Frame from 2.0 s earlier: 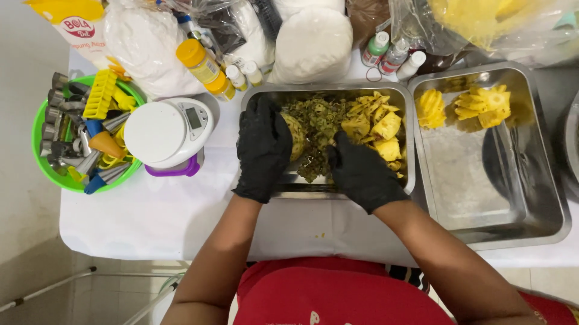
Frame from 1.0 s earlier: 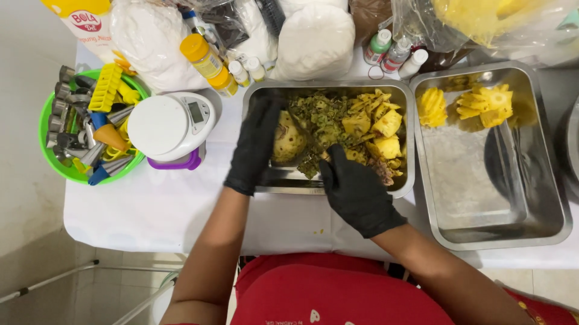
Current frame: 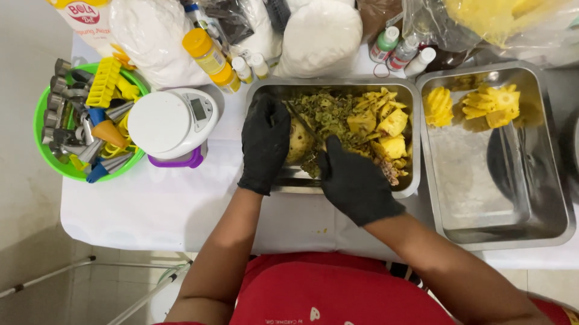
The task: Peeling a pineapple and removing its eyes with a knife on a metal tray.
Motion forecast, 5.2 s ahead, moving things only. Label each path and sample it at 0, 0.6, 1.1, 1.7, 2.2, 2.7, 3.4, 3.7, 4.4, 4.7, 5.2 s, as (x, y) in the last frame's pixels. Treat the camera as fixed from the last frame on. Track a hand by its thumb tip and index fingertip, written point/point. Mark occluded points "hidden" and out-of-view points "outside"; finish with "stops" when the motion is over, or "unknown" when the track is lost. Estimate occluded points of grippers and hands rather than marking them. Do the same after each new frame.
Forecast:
knife with wooden handle: (310, 131) (316, 135) (321, 138) (322, 152) (321, 153) (316, 142) (317, 131) (322, 142) (319, 130) (328, 137) (321, 141)
left hand: (282, 103)/(268, 98) (283, 104)/(278, 103) (281, 104)/(280, 107) (267, 106)/(278, 104) (295, 109)/(285, 107) (290, 108)/(280, 109) (298, 103)/(285, 96) (294, 105)/(281, 99) (295, 103)/(283, 98) (294, 104)/(280, 100) (283, 110)/(271, 114)
right hand: (316, 155)/(333, 134) (313, 146)/(326, 128) (319, 153)/(326, 134) (328, 174)/(336, 145) (326, 177)/(338, 146) (324, 168)/(333, 138) (319, 150)/(329, 124) (325, 160)/(336, 138) (318, 148)/(327, 124) (332, 157)/(338, 134) (325, 167)/(334, 136)

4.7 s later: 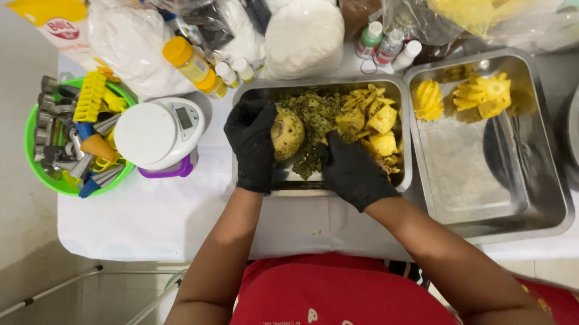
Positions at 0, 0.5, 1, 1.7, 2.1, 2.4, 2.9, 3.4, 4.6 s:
partly peeled pineapple: (283, 134) (281, 137) (282, 136) (282, 137) (282, 136) (282, 136) (283, 135) (281, 138) (266, 137)
knife with wooden handle: (317, 136) (310, 141) (311, 144) (311, 141) (312, 138) (305, 129) (300, 134) (291, 130) (355, 120)
left hand: (278, 106)/(264, 103) (269, 112)/(256, 117) (268, 109)/(256, 116) (270, 111)/(258, 115) (270, 110)/(257, 117) (269, 109)/(255, 117) (268, 109)/(255, 116) (267, 109)/(256, 116) (336, 145)/(360, 108)
right hand: (322, 156)/(327, 133) (315, 168)/(324, 135) (318, 161)/(327, 141) (310, 159)/(321, 144) (316, 159)/(325, 137) (304, 153)/(312, 131) (320, 169)/(325, 133) (302, 164)/(313, 130) (374, 161)/(376, 128)

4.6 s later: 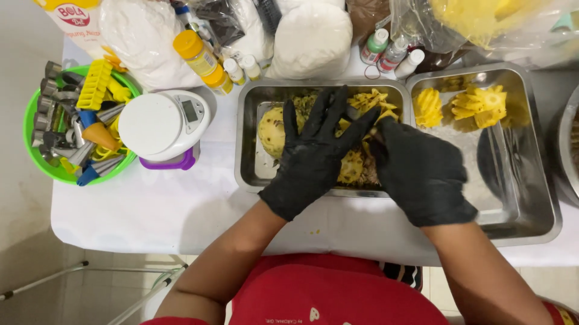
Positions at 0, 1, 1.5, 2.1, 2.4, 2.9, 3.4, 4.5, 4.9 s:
partly peeled pineapple: (274, 131) (276, 153) (277, 149) (284, 132) stops
knife with wooden handle: (360, 120) (354, 122) (296, 150) (304, 134) (307, 141) (301, 125) (295, 123) (305, 135) (305, 133)
left hand: (341, 142)/(368, 106) (296, 178)/(267, 125) (296, 169)/(261, 122) (281, 103)/(265, 91) (278, 105)/(264, 92) (281, 107)/(263, 91) (283, 104)/(263, 89) (283, 107)/(273, 98) (283, 106)/(275, 95)
right hand: (376, 160)/(380, 129) (371, 157)/(379, 132) (322, 185)/(323, 154) (317, 163)/(322, 138) (318, 171)/(322, 140) (305, 152)/(318, 129) (304, 159)/(313, 135) (307, 159)/(321, 135) (310, 153)/(328, 137)

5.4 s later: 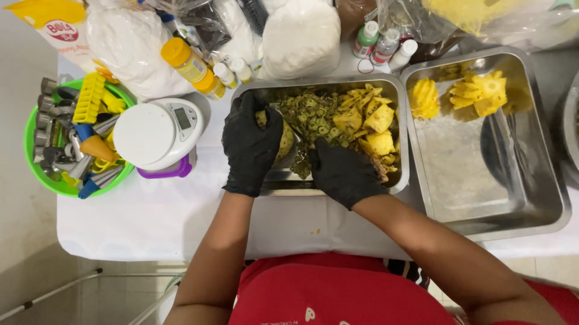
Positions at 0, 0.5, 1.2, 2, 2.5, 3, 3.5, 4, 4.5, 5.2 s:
partly peeled pineapple: (278, 135) (255, 136) (273, 139) (270, 136) (272, 134) (272, 133) (272, 133) (271, 133) (273, 133) (256, 139)
knife with wooden handle: (306, 143) (333, 134) (350, 129) (295, 144) (297, 144) (298, 142) (293, 136) (294, 137) (311, 131) (385, 129)
left hand: (273, 109)/(262, 98) (314, 145)/(345, 119) (290, 150)/(272, 112) (290, 147)/(263, 107) (287, 146)/(268, 110) (286, 142)/(266, 109) (288, 138)/(263, 104) (286, 139)/(263, 106) (290, 138)/(271, 96) (315, 138)/(317, 130)
right hand: (311, 159)/(319, 135) (345, 147)/(351, 136) (368, 154)/(377, 145) (302, 173)/(311, 142) (300, 169)/(312, 140) (302, 148)/(310, 150) (291, 154)/(302, 138) (289, 152)/(300, 139) (332, 155)/(330, 125) (411, 147)/(419, 150)

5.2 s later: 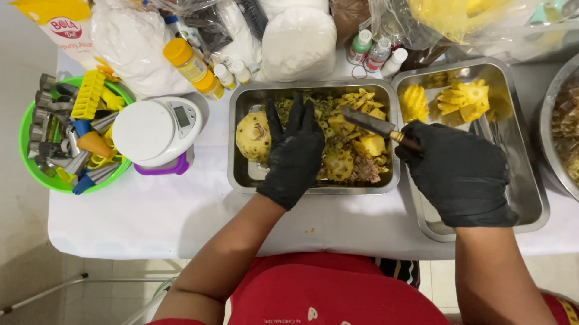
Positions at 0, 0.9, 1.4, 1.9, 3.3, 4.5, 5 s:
partly peeled pineapple: (255, 136) (268, 143) (268, 141) (271, 125) (273, 136) (272, 132) (250, 132)
knife with wooden handle: (379, 127) (303, 132) (286, 139) (302, 133) (295, 141) (295, 134) (329, 130)
pile of green pineapple peels: (319, 124) (307, 118) (307, 118) (307, 118) (307, 118) (307, 118) (316, 120)
left hand: (312, 137)/(314, 129) (285, 168)/(252, 120) (287, 172)/(252, 115) (289, 144)/(265, 87) (270, 109)/(260, 91) (268, 104)/(252, 92) (305, 147)/(337, 115)
right hand: (403, 145)/(411, 148) (304, 152)/(309, 128) (295, 155)/(289, 130) (311, 151)/(314, 125) (303, 172)/(308, 137) (308, 156)/(312, 121) (362, 150)/(353, 134)

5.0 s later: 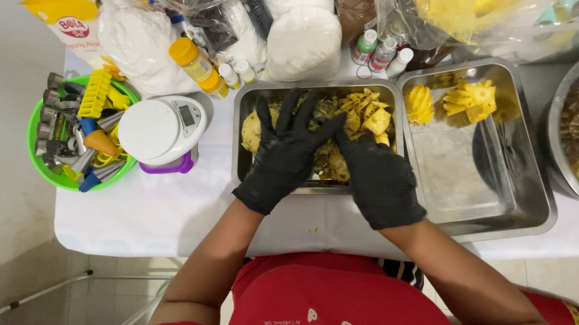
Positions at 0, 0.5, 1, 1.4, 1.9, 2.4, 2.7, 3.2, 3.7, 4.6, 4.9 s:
partly peeled pineapple: (256, 130) (256, 130) (256, 130) (271, 134) (267, 150) (266, 149) (269, 137) (273, 136) (275, 132) stops
knife with wooden handle: (335, 129) (373, 123) (377, 126) (356, 131) (326, 127) (321, 128) (324, 118) (293, 109) (306, 127) (291, 130) (292, 132)
pile of green pineapple peels: (321, 119) (331, 132) (313, 131) stops
left hand: (310, 147)/(343, 115) (309, 138)/(325, 105) (303, 132)/(322, 100) (277, 150)/(273, 105) (283, 177)/(261, 125) (282, 178)/(252, 126) (285, 151)/(251, 118) (294, 158)/(255, 116) (279, 108)/(258, 93) (276, 108)/(268, 101) (281, 109)/(267, 94)
right hand: (367, 150)/(359, 134) (407, 156)/(391, 115) (406, 162)/(396, 121) (383, 163)/(375, 125) (338, 157)/(345, 133) (333, 157)/(336, 137) (323, 148)/(324, 135) (295, 141)/(298, 129) (312, 150)/(315, 124) (306, 167)/(311, 136) (299, 168)/(303, 136)

